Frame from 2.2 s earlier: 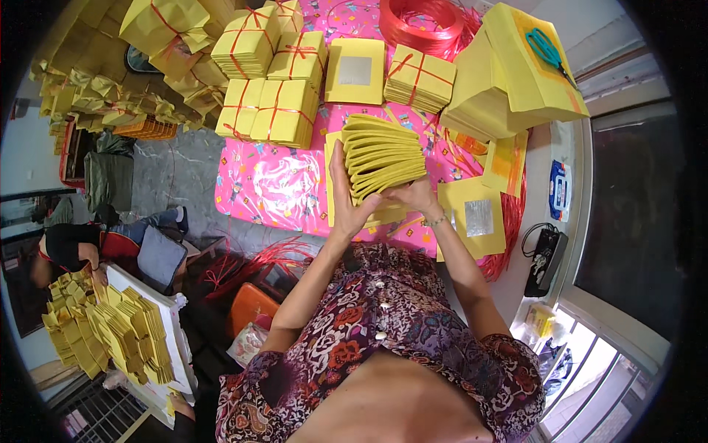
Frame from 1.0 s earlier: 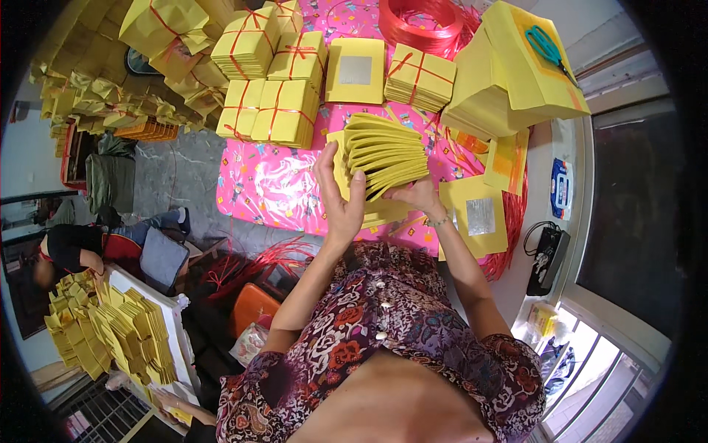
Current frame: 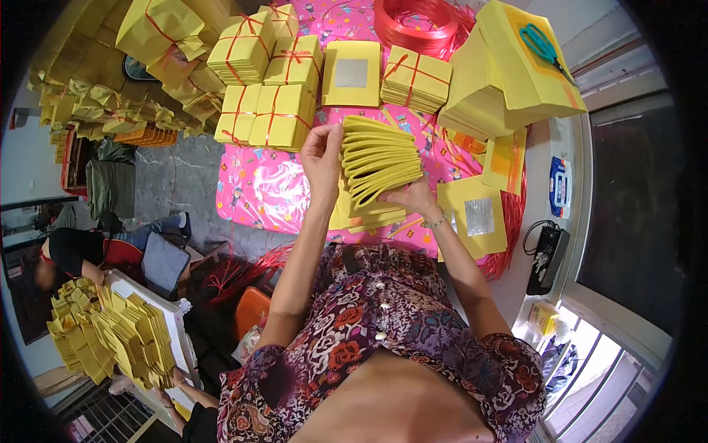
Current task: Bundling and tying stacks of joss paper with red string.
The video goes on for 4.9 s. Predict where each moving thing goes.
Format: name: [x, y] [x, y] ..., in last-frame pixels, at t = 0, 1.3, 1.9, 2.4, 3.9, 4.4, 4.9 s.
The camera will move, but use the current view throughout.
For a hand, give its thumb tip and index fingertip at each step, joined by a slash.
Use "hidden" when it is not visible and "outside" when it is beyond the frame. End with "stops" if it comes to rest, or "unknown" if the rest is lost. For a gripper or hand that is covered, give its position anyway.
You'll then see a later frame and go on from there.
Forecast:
stack of folded yellow joss paper: [381, 158] [384, 162] [384, 150] [404, 131] [395, 164] [379, 166] [382, 163]
left hand: [335, 128]/[338, 125] [376, 196]/[343, 139] [380, 184]/[345, 134] [373, 207]/[336, 125] [349, 139]/[339, 129] [348, 173]/[339, 162] [345, 173]/[338, 161]
right hand: [378, 200]/[384, 157] [379, 191]/[387, 151] [375, 181]/[380, 154] [431, 150]/[411, 131] [426, 157]/[411, 150] [404, 158]/[393, 159] [405, 154]/[393, 156]

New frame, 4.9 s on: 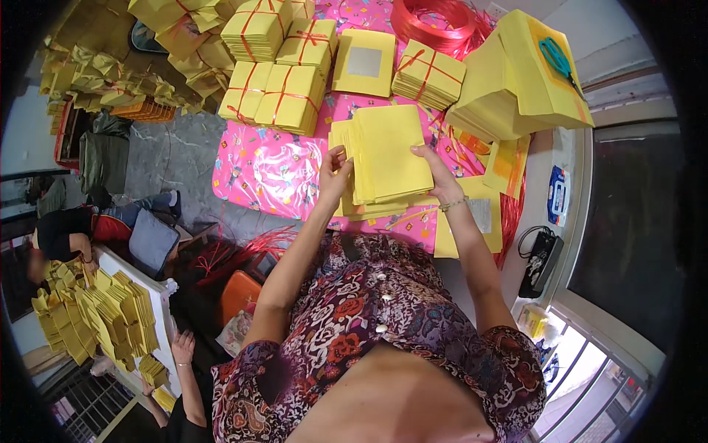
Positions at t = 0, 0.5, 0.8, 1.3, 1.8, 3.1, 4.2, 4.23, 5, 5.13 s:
stack of folded yellow joss paper: [387, 154] [385, 156] [386, 155] [385, 153] [375, 155] [372, 154] [369, 156] [364, 157] [366, 155] [375, 155]
left hand: [349, 161]/[342, 148] [350, 159]/[337, 145] [354, 160]/[337, 144] [346, 150]/[345, 144] [343, 160]/[343, 149] [345, 161]/[342, 148] [355, 163]/[346, 144] [356, 162]/[346, 143] [339, 161]/[333, 145] [323, 145]/[334, 129]
right hand: [413, 147]/[399, 148] [402, 154]/[397, 144] [416, 148]/[398, 147] [412, 164]/[403, 150] [412, 154]/[393, 147] [405, 149]/[385, 142] [406, 150]/[394, 139] [406, 149]/[392, 138] [416, 154]/[404, 135] [427, 144]/[409, 128]

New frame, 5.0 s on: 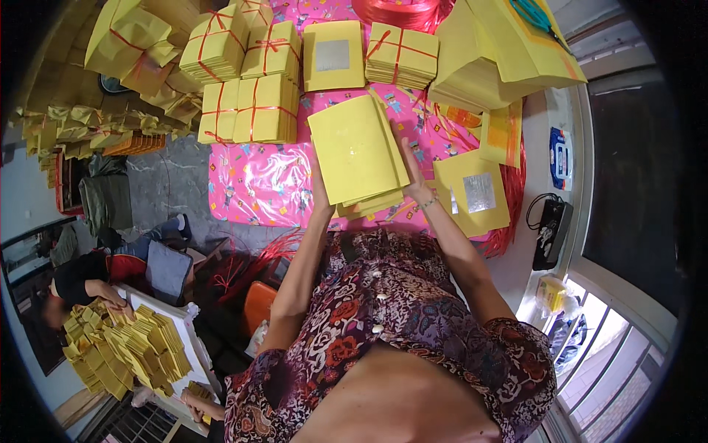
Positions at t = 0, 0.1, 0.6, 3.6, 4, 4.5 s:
left hand: [329, 160]/[323, 144] [309, 148]/[319, 129] [313, 147]/[329, 134] unknown
right hand: [404, 142]/[391, 123] [414, 129]/[395, 115] [406, 129]/[390, 113] [390, 140]/[382, 128] [393, 150]/[392, 137] [406, 163]/[413, 149]

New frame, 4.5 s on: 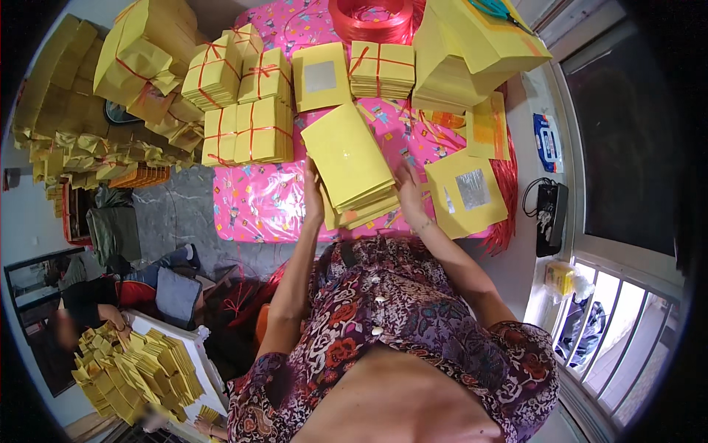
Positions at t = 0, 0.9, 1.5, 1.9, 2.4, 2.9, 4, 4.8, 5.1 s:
length of red plastic string: hidden hidden hidden hidden hidden hidden [420, 136] [370, 124] [332, 134]
left hand: [306, 169]/[310, 155] [335, 127]/[341, 126] [331, 142]/[337, 129] [325, 135]/[332, 130] [324, 128]/[332, 126] [321, 116]/[330, 122] [397, 182]/[403, 174] [294, 99]/[314, 91] [275, 123]/[293, 109]
right hand: [396, 170]/[401, 157] [358, 212]/[351, 203] [353, 221]/[347, 215] [348, 228]/[341, 223] [355, 214]/[350, 201] [358, 215]/[353, 202] [419, 151]/[427, 156] [460, 158]/[464, 168] [397, 166]/[390, 158]

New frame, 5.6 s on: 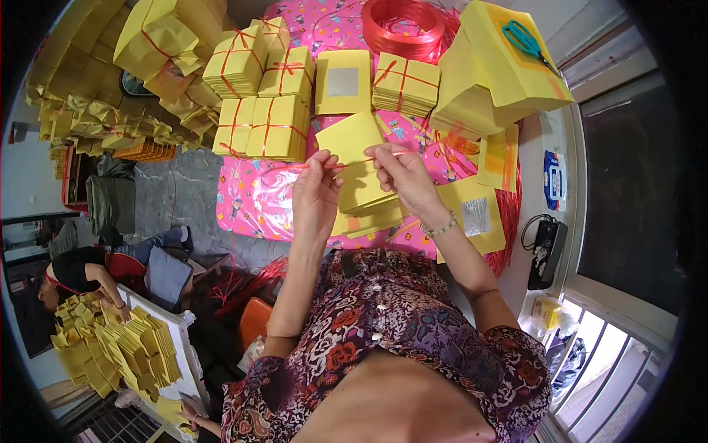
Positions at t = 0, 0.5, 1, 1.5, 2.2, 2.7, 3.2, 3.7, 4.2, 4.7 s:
stack of folded yellow joss paper: [357, 163] [357, 163] [357, 163] [357, 163] [367, 169] [379, 176] [367, 156] [374, 171] stops
length of red plastic string: [354, 163] [360, 167] [351, 180] [350, 187] [369, 179] [383, 187] [350, 157] [370, 152] [356, 172] [368, 155]
left hand: [311, 162]/[324, 150] [310, 170]/[318, 161] [316, 185]/[324, 181] [328, 189]/[333, 192] [331, 185]/[343, 185] [341, 169]/[352, 165] [361, 184]/[371, 176] [365, 174]/[369, 171] [367, 163]/[367, 151] [364, 151]/[371, 148]
right hand: [381, 150]/[368, 155] [407, 154]/[403, 156] [389, 168]/[384, 175] [385, 172]/[388, 175] [390, 168]/[394, 169] [401, 150]/[395, 147] [391, 123]/[389, 124] [383, 124]/[376, 122] [366, 160]/[362, 157] [383, 163]/[382, 148]

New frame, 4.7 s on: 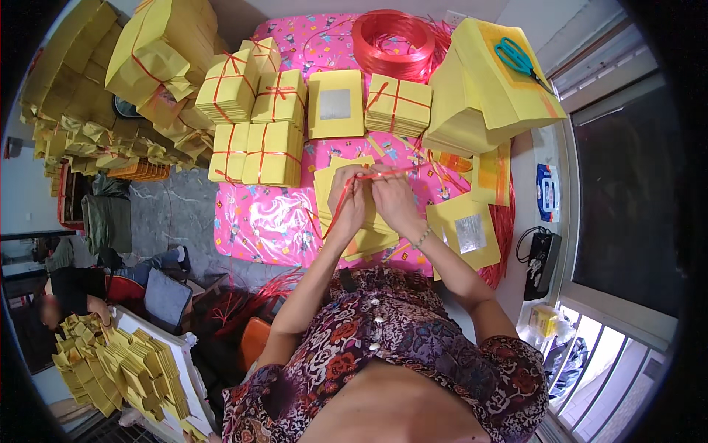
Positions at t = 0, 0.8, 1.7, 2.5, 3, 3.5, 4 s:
length of red plastic string: [360, 178] [354, 193] [353, 196] [359, 174] [366, 189] stops
left hand: [355, 175]/[362, 171] [367, 185]/[367, 180] [359, 182]/[358, 162] [362, 180]/[361, 185] [344, 190]/[344, 184] [326, 181]/[333, 178] [300, 177]/[314, 174]
right hand: [374, 185]/[372, 171] [358, 193]/[354, 185] [361, 199]/[360, 191] [367, 161]/[373, 153] [393, 192]/[397, 188] [391, 199]/[393, 200] [418, 200]/[407, 199]

